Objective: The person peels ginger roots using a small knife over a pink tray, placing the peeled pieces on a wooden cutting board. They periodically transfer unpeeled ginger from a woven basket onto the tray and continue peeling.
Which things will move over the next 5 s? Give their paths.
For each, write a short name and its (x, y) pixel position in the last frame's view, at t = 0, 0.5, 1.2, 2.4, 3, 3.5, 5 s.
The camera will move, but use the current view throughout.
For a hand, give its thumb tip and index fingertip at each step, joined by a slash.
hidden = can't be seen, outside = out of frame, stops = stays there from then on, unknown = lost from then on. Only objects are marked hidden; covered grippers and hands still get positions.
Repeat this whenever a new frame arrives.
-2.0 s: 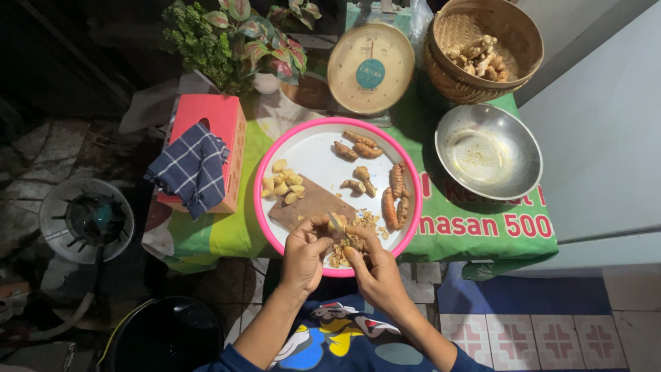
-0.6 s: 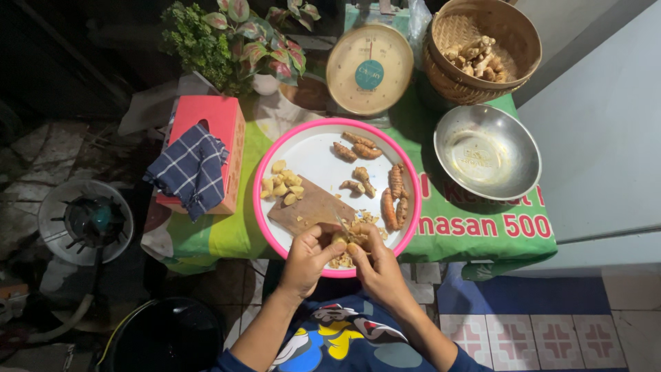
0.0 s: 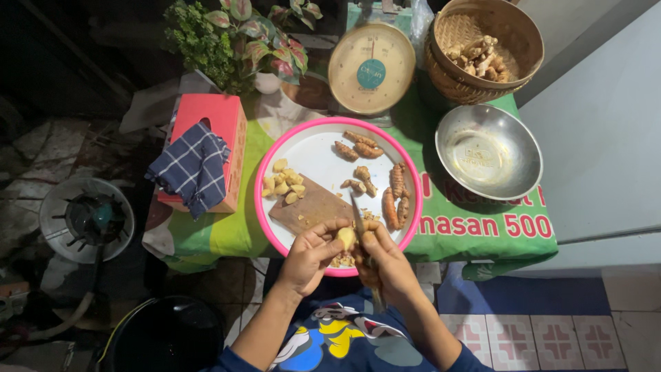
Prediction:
small knife: (359, 225) (346, 237) (343, 235) (346, 237) (348, 232) (275, 247) (230, 250)
small peeled ginger piece: (346, 238) (337, 225) (339, 228) (340, 231) (339, 238) (293, 218) (262, 236)
left hand: (341, 243)/(348, 225) (330, 232)/(329, 218) (337, 239)/(334, 227) (336, 240)/(342, 221) (341, 240)/(345, 224) (293, 225)/(293, 207) (268, 238)/(266, 222)
right hand: (368, 236)/(359, 234) (350, 257)/(350, 223) (349, 253)/(349, 228) (351, 256)/(350, 230) (353, 244)/(350, 232) (319, 245)/(314, 217) (287, 233)/(280, 221)

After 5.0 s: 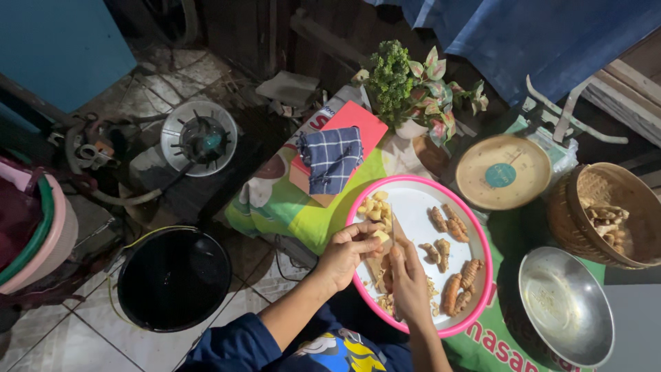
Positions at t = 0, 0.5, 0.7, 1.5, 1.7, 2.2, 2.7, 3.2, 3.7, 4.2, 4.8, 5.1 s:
small knife: (393, 232) (406, 245) (410, 249) (428, 277) stops
small peeled ginger piece: (380, 238) (379, 239) (383, 233) (399, 226) stops
woven bamboo basket: (613, 215) (613, 215) (613, 215) (613, 215) (613, 215) (620, 196) outside (532, 197) (415, 171) (410, 175) stops
handful of orange turmeric roots: (448, 222) (448, 222) (448, 222) (448, 222) (448, 222) (448, 222) (448, 222) (448, 222) (448, 222) (460, 216) (479, 247) (479, 267)
left hand: (374, 242)/(378, 230) (377, 246)/(384, 230) (377, 240)/(384, 226) (395, 303)/(417, 268) (392, 301)/(418, 268) (391, 300)/(414, 265) (401, 305)/(419, 274) (432, 236)/(422, 201) (364, 208)/(365, 203) stops
right hand: (395, 249)/(390, 236) (407, 271)/(413, 255) (410, 274)/(419, 256) (565, 227)/(539, 234) (598, 217)/(572, 220) (575, 219)/(573, 210) (608, 260)/(599, 250) (514, 259)/(508, 267) (429, 245)/(436, 214) (415, 217)/(436, 199) (416, 258)/(438, 234) (418, 276)/(435, 253)

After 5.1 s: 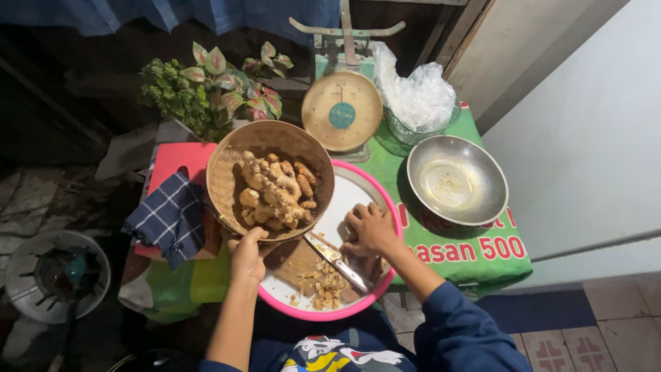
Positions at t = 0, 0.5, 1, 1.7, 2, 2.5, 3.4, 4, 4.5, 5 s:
woven bamboo basket: (270, 182) (279, 187) (294, 196) (297, 196) (295, 195) (241, 171) (270, 182) (261, 178) (253, 179) (254, 184)
large knobby ginger root: (271, 188) (271, 188) (274, 187) (267, 195) (298, 177) (359, 171) hidden hidden hidden hidden
large knobby ginger root: hidden hidden hidden hidden hidden (263, 192) (263, 192) (291, 184) (343, 180) (335, 183)
handful of orange turmeric roots: (370, 222) (359, 238) stops
left hand: (264, 230)/(262, 223) (272, 237)/(268, 227) (284, 247)/(270, 226) (286, 248)/(270, 227) (286, 244)/(277, 228) (242, 234)/(210, 217) (264, 240)/(265, 233) (255, 234)/(253, 226) (253, 236)/(216, 218) (255, 240)/(202, 217)
right hand: (348, 249)/(349, 219) (341, 208)/(346, 185) (277, 221)/(281, 164) (275, 229)/(271, 176) (301, 200)/(319, 154) (343, 180)/(374, 155) (328, 167)/(333, 149) (328, 182)/(316, 179) (365, 182)/(357, 178) (350, 182)/(349, 170)

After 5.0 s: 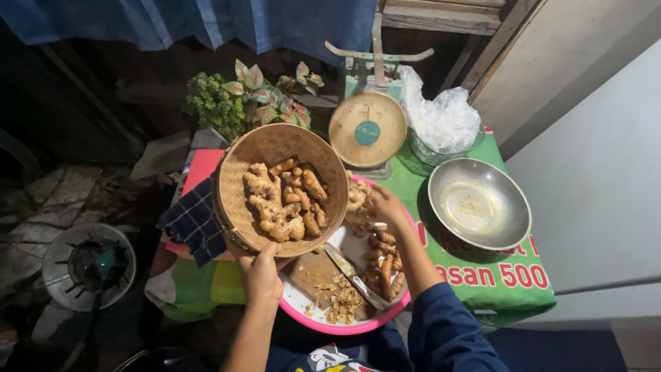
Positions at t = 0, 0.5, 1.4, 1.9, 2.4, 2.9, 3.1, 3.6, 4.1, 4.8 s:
woven bamboo basket: (281, 191) (298, 191) (294, 191) (243, 184) (254, 187) (264, 187) (277, 179) (307, 196) (273, 173) (247, 167)
large knobby ginger root: (268, 204) (268, 204) (322, 187) (346, 196) (334, 196) (344, 208) (350, 206) (351, 201) (352, 196) (352, 196)
left hand: (278, 245)/(230, 219) (290, 248)/(291, 242) (286, 247)/(263, 225) (252, 248)/(192, 233) (257, 247)/(203, 230) (263, 242)/(223, 224) (273, 241)/(236, 224) (300, 250)/(254, 225) (274, 240)/(225, 220) (255, 236)/(196, 219)
right hand: (370, 197)/(370, 185) (321, 204)/(323, 188) (357, 186)/(350, 178) (373, 193)/(364, 190) (330, 208)/(343, 190) (317, 236)/(320, 212) (333, 217)/(332, 187) (296, 225)/(309, 154) (368, 175)/(367, 163) (333, 234)/(334, 219)

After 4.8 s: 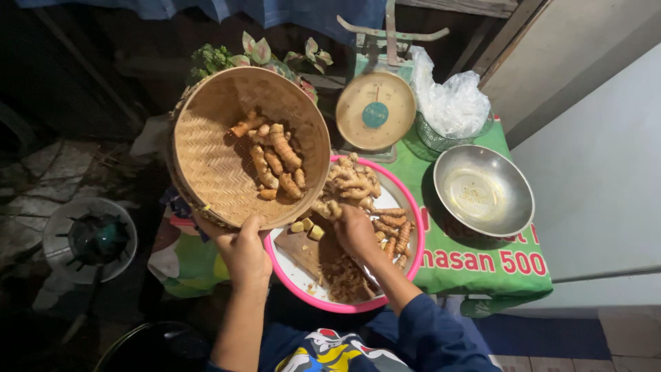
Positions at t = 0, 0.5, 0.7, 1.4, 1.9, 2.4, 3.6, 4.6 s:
small knife: (355, 267) (355, 267) (355, 267) (355, 267) (341, 237) (337, 234) (365, 245) (365, 245)
woven bamboo basket: (251, 149) (259, 153) (259, 155) (271, 153) (266, 150) (282, 153) (281, 155) (274, 150)
handful of peeled ginger chunks: (301, 225) (301, 225) (301, 225) (301, 225) (301, 225) (301, 225) (315, 237) (357, 246)
left hand: (258, 221)/(197, 200) (264, 225)/(205, 201) (263, 227)/(204, 202) (269, 223)/(231, 197) (270, 223)/(213, 197) (280, 226)/(227, 193) (279, 224)/(229, 195) (273, 223)/(250, 201)
right hand: (335, 221)/(336, 206) (326, 192)/(343, 183) (329, 195)/(343, 192) (330, 209)/(335, 199) (350, 255)/(349, 245) (334, 244)/(327, 234) (308, 246)/(307, 230) (348, 251)/(351, 238)

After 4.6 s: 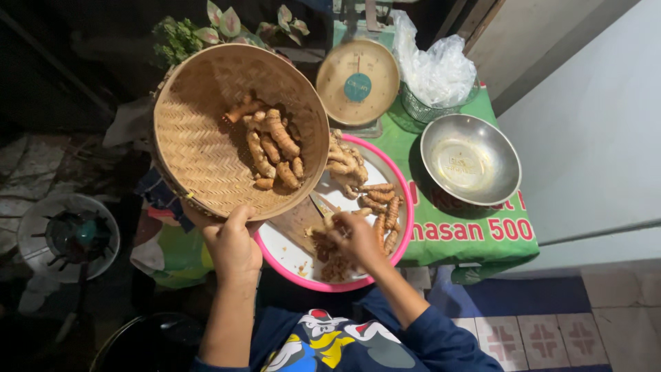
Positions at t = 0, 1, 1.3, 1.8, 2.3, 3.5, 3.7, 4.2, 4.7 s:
woven bamboo basket: (242, 132) (254, 138) (253, 136) (257, 135) (258, 140) (259, 143) (264, 145) (263, 143) (255, 143)
handful of peeled ginger chunks: (336, 229) (293, 258) stops
left hand: (247, 210)/(221, 189) (257, 213)/(205, 183) (255, 211)/(202, 183) (258, 207)/(250, 193) (260, 216)/(209, 187) (261, 216)/(210, 187) (263, 216)/(213, 186) (265, 218)/(214, 186) (259, 216)/(220, 189)
right hand: (331, 233)/(334, 220) (359, 233)/(352, 223) (352, 226)/(354, 215) (315, 245)/(316, 239) (353, 219)/(368, 184) (370, 247)/(366, 200) (366, 240)/(369, 205) (367, 216)/(370, 195) (379, 213)/(373, 200)

